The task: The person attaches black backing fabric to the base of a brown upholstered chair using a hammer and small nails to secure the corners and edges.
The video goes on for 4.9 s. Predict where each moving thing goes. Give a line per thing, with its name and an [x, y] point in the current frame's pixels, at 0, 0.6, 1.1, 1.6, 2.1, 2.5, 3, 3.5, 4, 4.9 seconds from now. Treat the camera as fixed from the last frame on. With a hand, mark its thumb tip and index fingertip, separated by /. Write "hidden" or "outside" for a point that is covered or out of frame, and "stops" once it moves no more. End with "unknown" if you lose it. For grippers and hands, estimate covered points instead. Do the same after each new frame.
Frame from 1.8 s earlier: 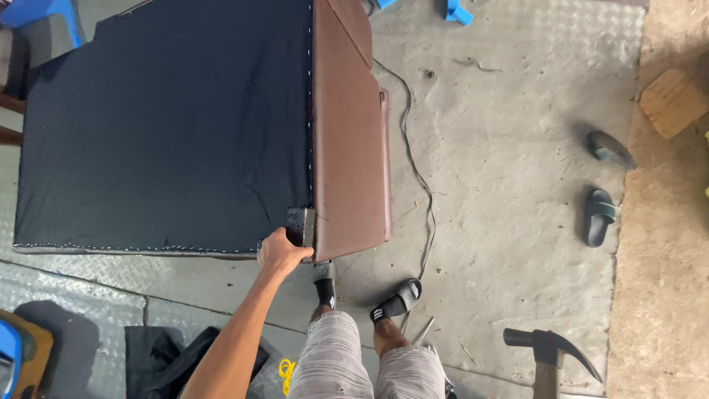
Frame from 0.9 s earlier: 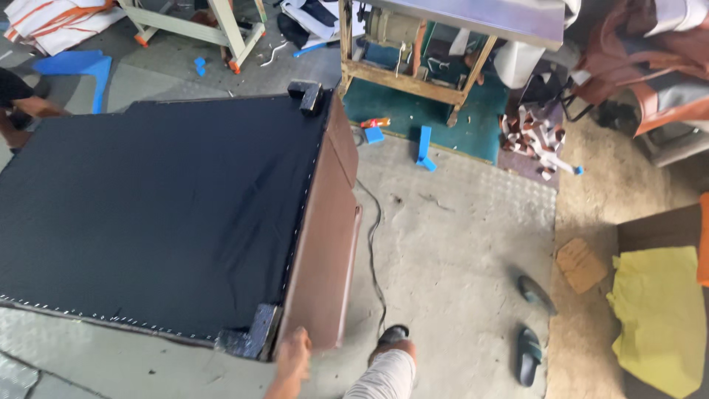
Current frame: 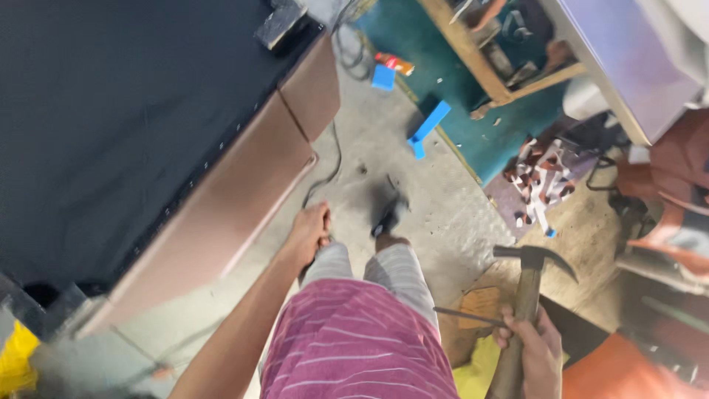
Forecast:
claw hammer with wooden handle: [525, 305] [435, 36] outside outside outside [187, 4] [185, 1] [187, 14] [204, 35] [186, 7]
thin metal punch rod: [471, 317] [434, 94] [353, 45] outside outside [208, 34] [210, 35] [211, 41] [235, 48] [231, 47]
black L-shaped chair foot: [282, 20] [282, 20] [282, 20] [298, 29] [301, 23] [306, 19] [308, 17] [303, 22] [304, 21] [306, 17]
left hand: [324, 205]/[327, 220] [309, 106]/[326, 118] [286, 53]/[255, 47] [287, 55]/[267, 44] [296, 45]/[268, 37] [301, 47]/[275, 35] [292, 53]/[268, 43] [292, 56]/[270, 43] [285, 52]/[280, 47] [292, 56]/[268, 44]
right hand: [512, 323]/[515, 303] [442, 54]/[423, 44] [344, 13]/[320, 13] outside outside [201, 15]/[187, 24] [214, 14]/[194, 7] [208, 17]/[192, 18] [222, 30]/[210, 33] [208, 11]/[186, 10]

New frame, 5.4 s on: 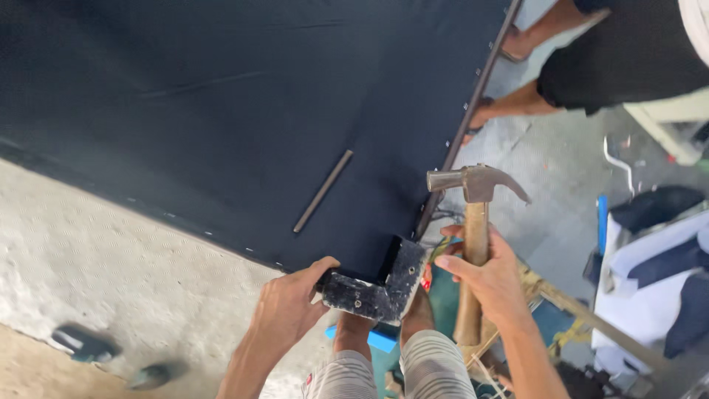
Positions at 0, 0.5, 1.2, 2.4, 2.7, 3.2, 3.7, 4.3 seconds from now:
claw hammer with wooden handle: [476, 235] [457, 254] [453, 256] [451, 256] [448, 257] [449, 261] stops
black L-shaped chair foot: [384, 296] [399, 297] [405, 298] [385, 321] [377, 322] [375, 322] [377, 320] [392, 311]
bunch of small nails: hidden hidden hidden hidden [283, 305] [294, 316] [302, 326] [298, 323]
left hand: [329, 303]/[336, 261] [328, 304]/[337, 259] [324, 305]/[334, 259] [331, 317]/[321, 256] [252, 273]/[297, 272] [277, 300]/[310, 275] [296, 305]/[313, 293] [293, 302]/[303, 301]
right hand: [438, 261]/[448, 230] [420, 270]/[437, 249] [421, 273]/[436, 250] [420, 269]/[434, 253] [419, 269]/[435, 253] [421, 268]/[435, 249] [431, 273]/[446, 254] [424, 275]/[440, 250]

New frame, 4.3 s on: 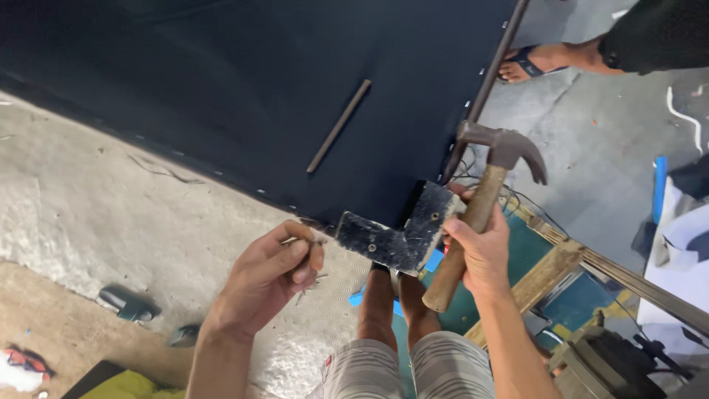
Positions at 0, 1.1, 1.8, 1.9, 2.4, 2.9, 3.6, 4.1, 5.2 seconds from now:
claw hammer with wooden handle: [482, 203] [480, 202] [510, 202] [529, 211] [480, 270] [448, 269] [468, 269] [453, 247] [445, 238]
bunch of small nails: [304, 264] [306, 249] [305, 261] [306, 266] hidden hidden hidden hidden hidden
single small nail: hidden hidden hidden hidden hidden hidden [402, 317] [362, 261] [374, 246]
left hand: [297, 242]/[309, 241] [297, 220]/[317, 231] [282, 225]/[309, 234] [286, 231]/[316, 241] [361, 264]/[382, 276] [388, 279]/[403, 266] [404, 323]/[396, 311] [361, 269]/[361, 251] [359, 266]/[349, 225]
right hand: [446, 221]/[465, 196] [444, 218]/[464, 194] [474, 214]/[495, 193] [486, 222]/[515, 201] [422, 306]/[449, 266] [404, 300]/[422, 274] [426, 310]/[443, 273] [416, 279]/[430, 251] [417, 268]/[423, 241]

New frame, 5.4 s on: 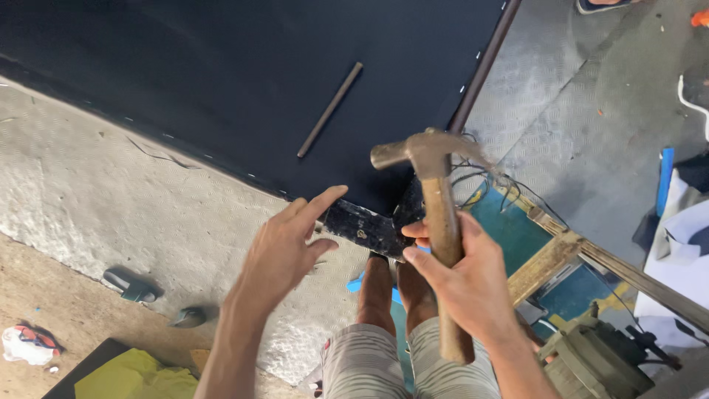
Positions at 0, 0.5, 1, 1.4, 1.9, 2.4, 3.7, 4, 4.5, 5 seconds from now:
claw hammer with wooden handle: [442, 222] [489, 162] [486, 166] [517, 240] [432, 292] [448, 315] [429, 286] [479, 309] [428, 277] [441, 295]
left hand: [337, 251]/[343, 189] [332, 237]/[345, 198] [336, 240]/[347, 200] [339, 233]/[341, 196] [334, 232]/[337, 192] [332, 225]/[338, 192] [320, 222]/[335, 192] [318, 225]/[337, 194] [322, 221]/[333, 198] [322, 221]/[333, 194]
right hand: [409, 249]/[420, 223] [449, 193]/[469, 169] [450, 190]/[466, 173] [494, 264]/[515, 211] [425, 317]/[433, 268] [423, 329]/[455, 284] [422, 316]/[442, 276] [427, 328]/[441, 293] [425, 315]/[443, 275] [413, 331]/[404, 312]

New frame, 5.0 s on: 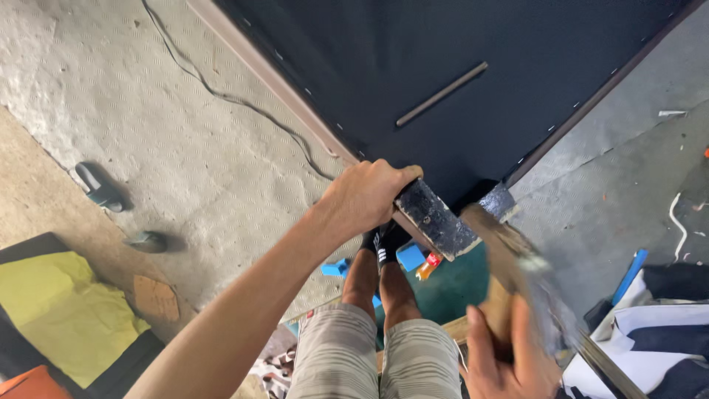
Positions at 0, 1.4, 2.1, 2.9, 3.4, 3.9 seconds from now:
claw hammer with wooden handle: [502, 301] [542, 284] [543, 289] [484, 289] [490, 290] [491, 291]
thin metal punch rod: [442, 94] [454, 86] [462, 160] [434, 213] [443, 217] [450, 210]
left hand: [393, 197]/[413, 177] [432, 109]/[408, 113] [446, 192]/[450, 177] [442, 230]/[446, 210] [441, 233]/[453, 215] [418, 225]/[451, 208]
right hand: [457, 326]/[463, 306] [507, 297]/[564, 264] [512, 297]/[573, 267] [469, 305]/[498, 272] [473, 307]/[501, 273] [470, 306]/[509, 263]

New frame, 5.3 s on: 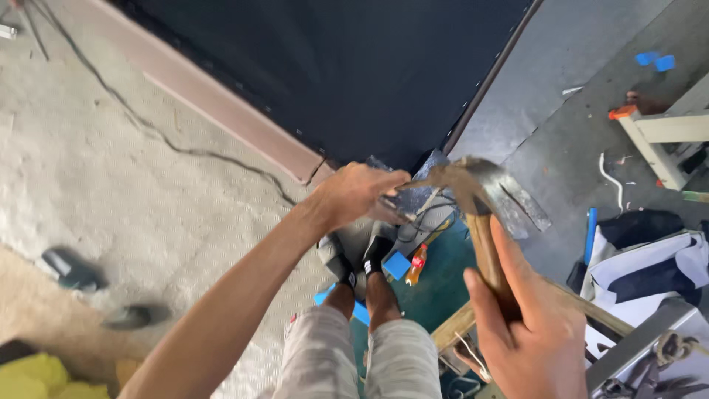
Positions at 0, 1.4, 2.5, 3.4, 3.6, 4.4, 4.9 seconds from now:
claw hammer with wooden handle: [487, 249] [565, 269] [539, 246] [436, 184] [437, 185] [443, 178] [482, 164]
thin metal punch rod: [410, 184] [403, 187] [397, 189] [426, 196] [426, 196] [355, 122] hidden
black L-shaped chair foot: [410, 197] [410, 197] [410, 197] [410, 197] [410, 197] [410, 197] [422, 188]
left hand: [391, 209]/[407, 178] [371, 194]/[402, 175] [404, 198]/[420, 174] [429, 199]/[438, 186] [422, 192]/[430, 178] [359, 82]/[364, 89] [363, 194]/[374, 153]
right hand: [487, 291]/[516, 245] [480, 281]/[516, 214] [498, 263]/[540, 241] [411, 196]/[443, 173] [406, 195]/[445, 177] [407, 191]/[442, 176] [455, 173]/[471, 162]

